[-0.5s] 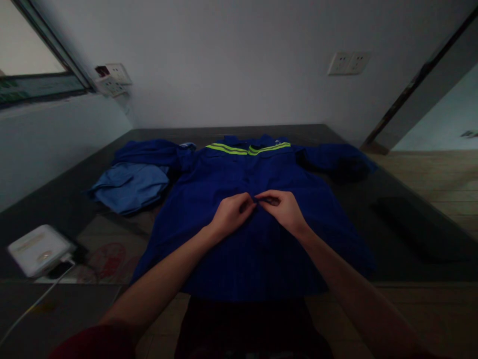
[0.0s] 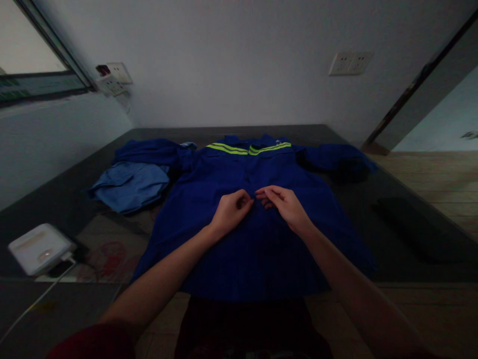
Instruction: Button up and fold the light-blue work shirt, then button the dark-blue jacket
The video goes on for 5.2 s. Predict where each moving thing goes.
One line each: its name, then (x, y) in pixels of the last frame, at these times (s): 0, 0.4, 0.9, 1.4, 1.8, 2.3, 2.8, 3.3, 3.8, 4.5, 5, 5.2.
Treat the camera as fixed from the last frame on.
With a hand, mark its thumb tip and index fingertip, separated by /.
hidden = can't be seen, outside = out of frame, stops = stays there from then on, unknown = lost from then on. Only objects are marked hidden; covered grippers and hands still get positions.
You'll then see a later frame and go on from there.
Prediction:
right hand: (263, 191)/(255, 193) (258, 202)/(257, 200) (257, 201)/(257, 202) (256, 204)/(257, 210) (256, 202)/(256, 205) (258, 202)/(251, 205) (258, 204)/(255, 206) (256, 201)/(259, 203) (258, 201)/(257, 197) (256, 202)/(256, 203) (247, 240)/(241, 232) (244, 252)/(239, 233)

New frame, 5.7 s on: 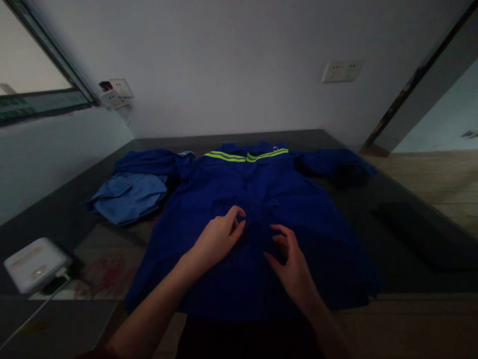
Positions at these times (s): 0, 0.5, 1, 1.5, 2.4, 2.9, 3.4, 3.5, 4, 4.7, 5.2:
left hand: (244, 224)/(248, 220) (256, 250)/(255, 245) (256, 252)/(256, 254) (254, 252)/(251, 260) (254, 247)/(255, 250) (254, 248)/(256, 251) (253, 249)/(257, 254) (253, 251)/(257, 253) (255, 245)/(255, 250) stops
right hand: (268, 250)/(271, 228) (284, 244)/(280, 238) (279, 245)/(277, 240) (271, 258)/(258, 253) (267, 245)/(257, 240) (268, 243)/(259, 244) (265, 246)/(262, 249) (265, 247)/(261, 248) (263, 248)/(257, 254) (262, 252)/(252, 245) (264, 248)/(258, 248)

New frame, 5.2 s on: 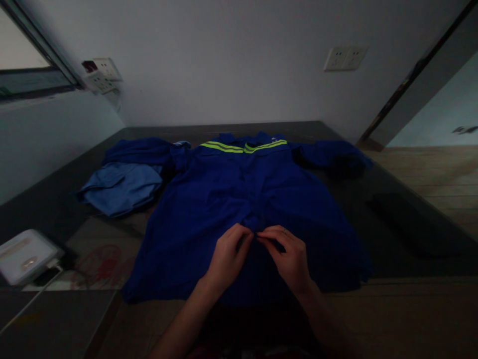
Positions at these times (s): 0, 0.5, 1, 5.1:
left hand: (250, 236)/(253, 242) (252, 240)/(253, 242) (251, 240)/(253, 240) (133, 259)/(140, 265)
right hand: (262, 237)/(256, 237) (263, 236)/(261, 239) (261, 235)/(259, 234) (374, 244)/(367, 243)

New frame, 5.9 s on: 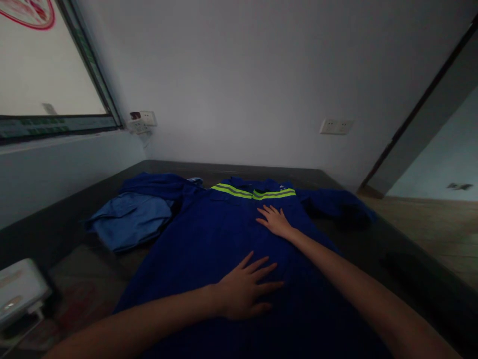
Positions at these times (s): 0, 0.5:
dark-blue work jacket with neon-yellow stripes: (252, 264) (250, 245)
left hand: (273, 314)/(286, 287) (271, 259)/(279, 244)
right hand: (257, 219)/(258, 210) (251, 186)/(250, 187)

